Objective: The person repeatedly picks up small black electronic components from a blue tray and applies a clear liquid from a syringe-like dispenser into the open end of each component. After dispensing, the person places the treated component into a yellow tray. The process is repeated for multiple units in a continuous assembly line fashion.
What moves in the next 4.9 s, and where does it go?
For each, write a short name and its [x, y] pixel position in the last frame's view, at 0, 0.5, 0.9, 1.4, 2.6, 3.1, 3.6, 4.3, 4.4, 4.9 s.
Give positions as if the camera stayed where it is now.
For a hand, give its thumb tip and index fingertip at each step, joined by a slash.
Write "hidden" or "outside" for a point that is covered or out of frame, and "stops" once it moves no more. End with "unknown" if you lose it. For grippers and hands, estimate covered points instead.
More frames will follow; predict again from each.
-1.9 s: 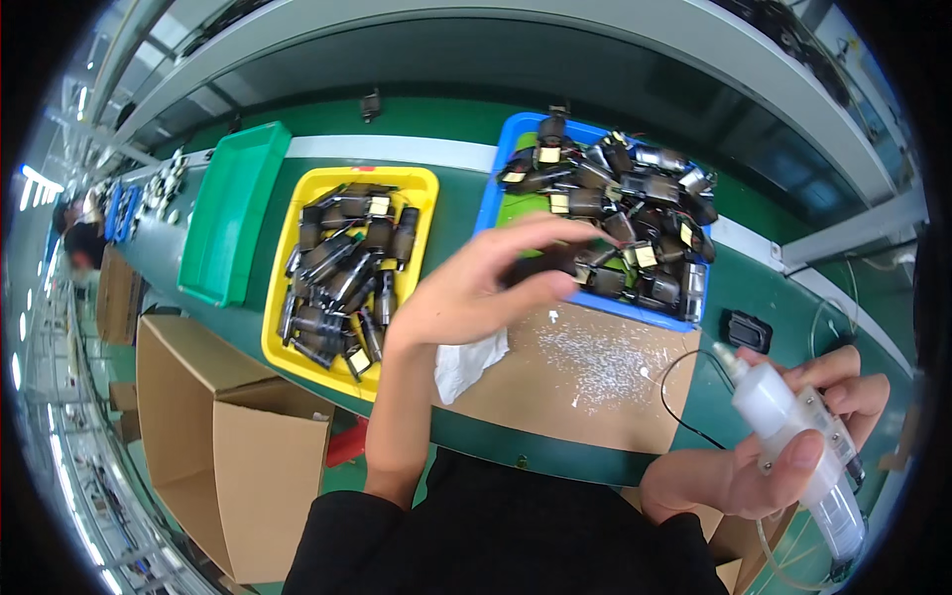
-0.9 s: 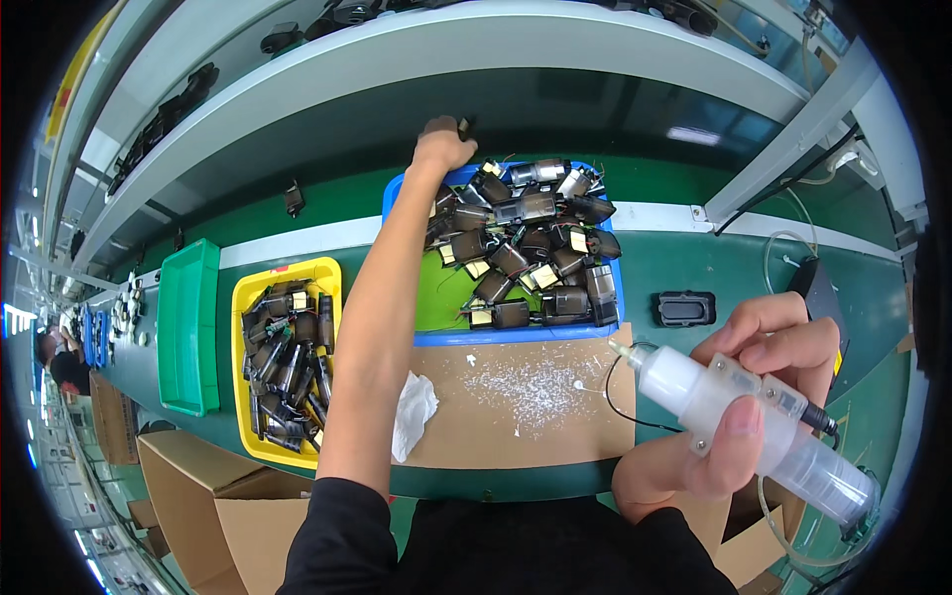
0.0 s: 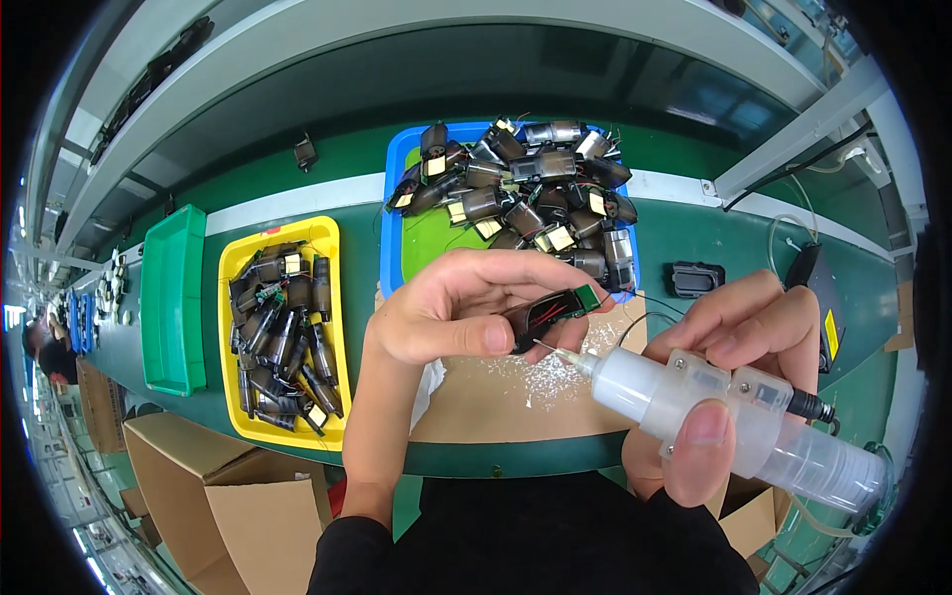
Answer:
white syringe glue dispenser: [729, 424] [704, 418] [695, 417] [696, 418] [693, 424] [739, 434] [747, 413] [780, 388] [770, 385] [733, 384]
black electronic component: [541, 318] [521, 331] [518, 332] [518, 332] [514, 335] [376, 291] [262, 311] hidden hidden hidden
black electronic component: [305, 152] [305, 152] [305, 152] [305, 152] [305, 152] [305, 152] [305, 152] [412, 92] [405, 84] [522, 262]
left hand: [501, 338]/[582, 285] [495, 391]/[580, 301] [501, 390]/[576, 302] [502, 394]/[575, 307] [499, 392]/[579, 312] [405, 307]/[400, 254] [273, 315]/[266, 288] [424, 107]/[407, 92] [414, 99]/[401, 80] [494, 243]/[567, 222]
right hand: [700, 416]/[728, 333] [667, 412]/[706, 334] [625, 415]/[695, 334] [612, 432]/[695, 340] [655, 412]/[695, 346] [750, 422]/[766, 353] [777, 401]/[781, 335] [795, 364]/[789, 319] [784, 358]/[780, 312] [738, 357]/[751, 306]

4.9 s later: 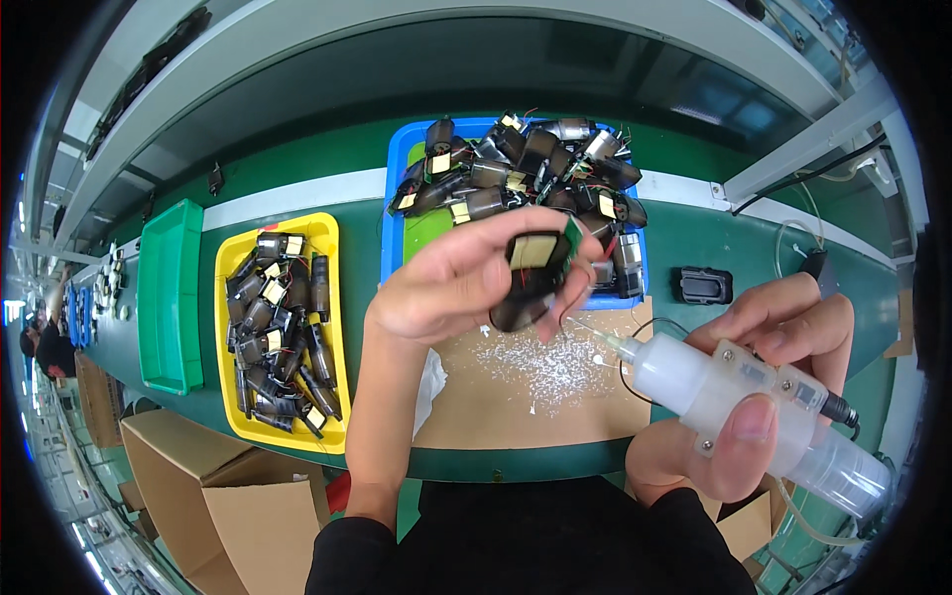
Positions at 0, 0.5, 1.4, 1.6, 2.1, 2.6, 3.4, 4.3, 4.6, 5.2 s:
white syringe glue dispenser: [747, 416] [699, 411] [696, 456] [686, 445] [681, 461] [684, 472] [694, 475] [757, 438] [764, 446] [794, 447]
black electronic component: [531, 277] [527, 320] [525, 353] [518, 351] [513, 359] [514, 365] [522, 364] [293, 377] [309, 412] [309, 412]
black electronic component: [408, 189] [408, 189] [408, 189] [408, 189] [408, 189] [408, 189] [408, 189] [408, 189] [408, 189] [373, 207]
left hand: [501, 257]/[577, 230] [491, 362]/[582, 284] [491, 430]/[585, 346] [491, 430]/[584, 348] [480, 442]/[584, 354] [482, 442]/[584, 357] [478, 445]/[589, 355] [343, 347]/[314, 312] [406, 216]/[391, 185] [363, 171]/[330, 156]
right hand: [757, 395]/[768, 331] [694, 396]/[727, 327] [630, 466]/[728, 378] [615, 473]/[722, 382] [612, 492]/[720, 396] [624, 507]/[725, 401] [662, 515]/[739, 404] [740, 487]/[766, 338] [709, 524]/[759, 338] [748, 480]/[820, 342]

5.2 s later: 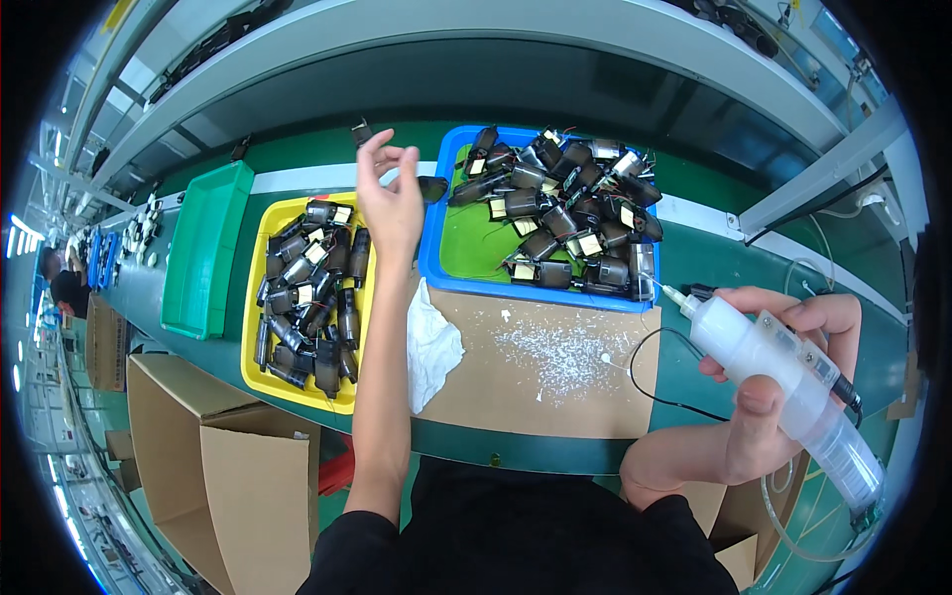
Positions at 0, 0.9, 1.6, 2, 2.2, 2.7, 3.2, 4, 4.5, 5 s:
white syringe glue dispenser: [781, 387] [778, 373] [774, 355] [740, 364] [724, 366] [726, 389] [724, 388] [713, 405] stops
black electronic component: [427, 187] [385, 135] [527, 187] [575, 256] [586, 281] [567, 296] [566, 297] [567, 301] [563, 300] [559, 302]
left hand: [423, 154]/[396, 137] [357, 143]/[373, 139] [508, 158]/[568, 164] [548, 230]/[625, 235] [552, 291]/[622, 263] [543, 336]/[616, 277] [540, 356]/[620, 269] [553, 374]/[616, 294] [546, 372]/[617, 299] [545, 369]/[615, 298]
right hand: [738, 398]/[800, 305] [736, 377]/[793, 298] [736, 362]/[794, 297] [739, 340]/[770, 318] [718, 335]/[745, 323] [698, 358]/[756, 337] [679, 368]/[752, 334] [661, 390]/[750, 352] [659, 398]/[749, 357] [647, 411]/[745, 356]

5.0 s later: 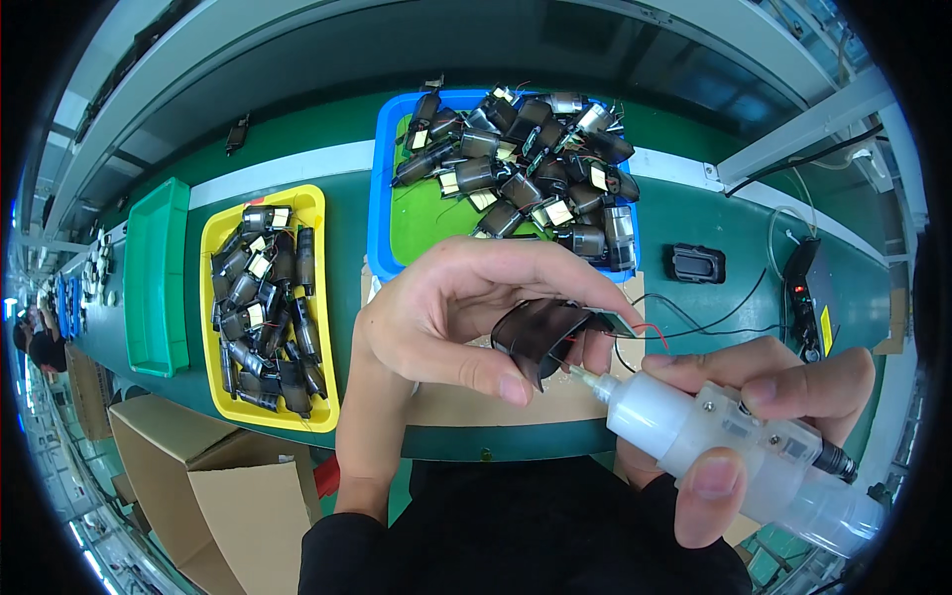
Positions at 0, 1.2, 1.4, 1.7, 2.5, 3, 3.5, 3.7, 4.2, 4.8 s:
white syringe glue dispenser: [732, 454] [791, 432] [807, 410] [825, 397] [830, 401] [819, 384] [782, 403] [757, 408] [747, 410] [733, 428]
black electronic component: [537, 336] [303, 296] [241, 327] hidden hidden hidden hidden hidden hidden hidden
black electronic component: [431, 86] hidden hidden hidden [510, 91] [453, 129] [554, 259] [556, 290] [542, 295] [541, 291]
left hand: [527, 425]/[608, 309] [332, 312]/[316, 250] [257, 320]/[236, 280] [451, 72]/[446, 54] [519, 90]/[507, 91] [428, 78]/[488, 68] [517, 234]/[615, 206] [526, 300]/[614, 241] [530, 343]/[604, 244] [531, 362]/[601, 252]
right hand: [657, 469]/[776, 395] [806, 419]/[806, 359] [827, 387]/[819, 337] [849, 377]/[834, 332] [868, 374]/[838, 333] [848, 361]/[828, 315] [798, 385]/[792, 318] [752, 394]/[752, 334] [707, 400]/[756, 323] [692, 412]/[756, 337]

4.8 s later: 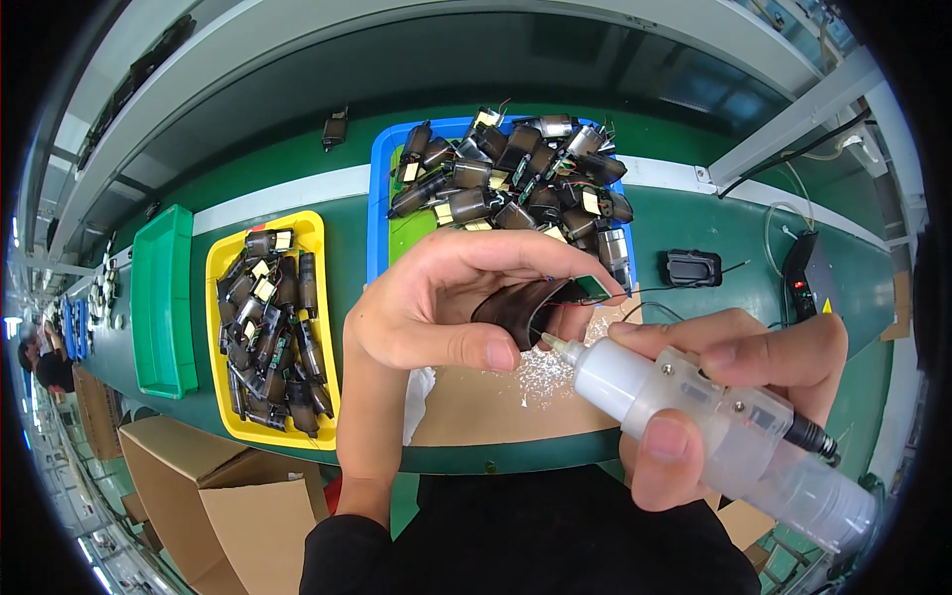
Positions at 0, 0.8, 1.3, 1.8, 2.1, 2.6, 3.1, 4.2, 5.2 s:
white syringe glue dispenser: [711, 434] [703, 450] [701, 451] [704, 448] [698, 453] [699, 453] [769, 422] outside [802, 433]
black electronic component: [519, 312] [516, 319] [513, 325] [516, 323] [513, 326] [517, 322] [273, 350] hidden hidden
crumpled white tissue: [418, 397] [418, 397] [418, 397] [418, 397] [418, 397] [418, 397] [418, 397] [431, 464] [429, 377]
left hand: [509, 379]/[581, 270] [501, 394]/[592, 284] [497, 408]/[589, 303] [499, 405]/[591, 299] [498, 410]/[591, 303] [514, 388]/[596, 282] [297, 350]/[272, 327] [454, 500]/[439, 462] [369, 345]/[364, 303]
right hand: [665, 422]/[734, 343] [651, 440]/[738, 358] [642, 444]/[746, 361] [641, 449]/[755, 366] [622, 459]/[754, 374] [674, 466]/[761, 363] [790, 403]/[803, 335] outside/[603, 541] [773, 437]/[793, 348]

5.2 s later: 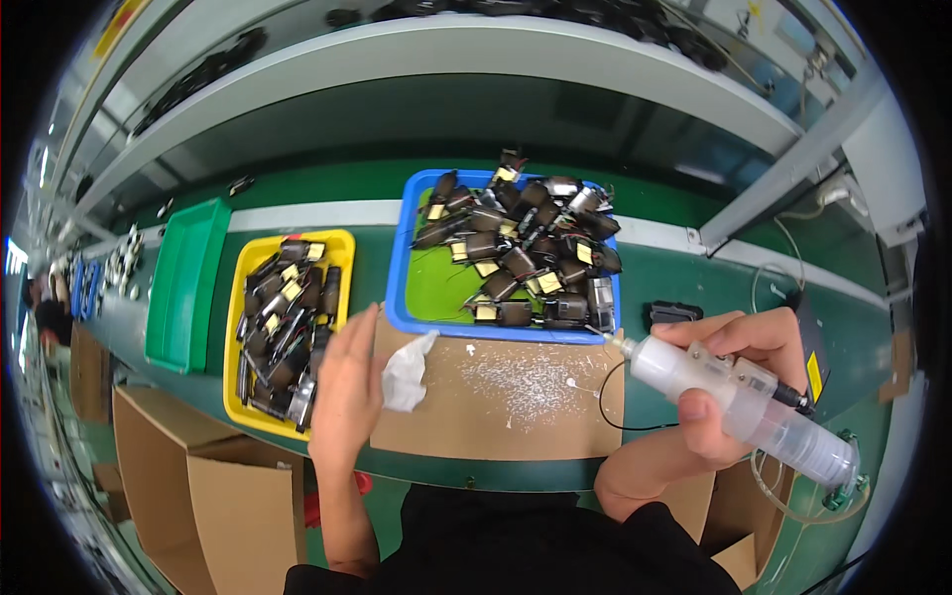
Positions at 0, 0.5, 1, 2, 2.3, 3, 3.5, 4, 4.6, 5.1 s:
white syringe glue dispenser: [732, 405] [785, 356] [775, 369] [717, 371] [652, 371] [622, 373] [610, 383] [608, 383] [607, 387] [606, 391]
black electronic component: [512, 156] [548, 146] [556, 176] [492, 195] [506, 244] [496, 277] [504, 272] [500, 276] [494, 284] [489, 289]
left hand: [383, 342]/[387, 305] [536, 163]/[517, 152] [560, 178]/[554, 160] [469, 183]/[527, 190] [487, 267]/[563, 261] [487, 328]/[561, 275] [497, 316]/[553, 273] [486, 314]/[553, 278] [475, 330]/[551, 292] [474, 339]/[546, 298]
right hand: [694, 392]/[724, 343] [776, 367]/[787, 320] [800, 352]/[796, 327] [705, 364]/[753, 330] [633, 369]/[707, 338] [579, 360]/[666, 337] [548, 381]/[643, 344] [558, 382]/[642, 340] [555, 392]/[639, 345] [557, 393]/[642, 349]

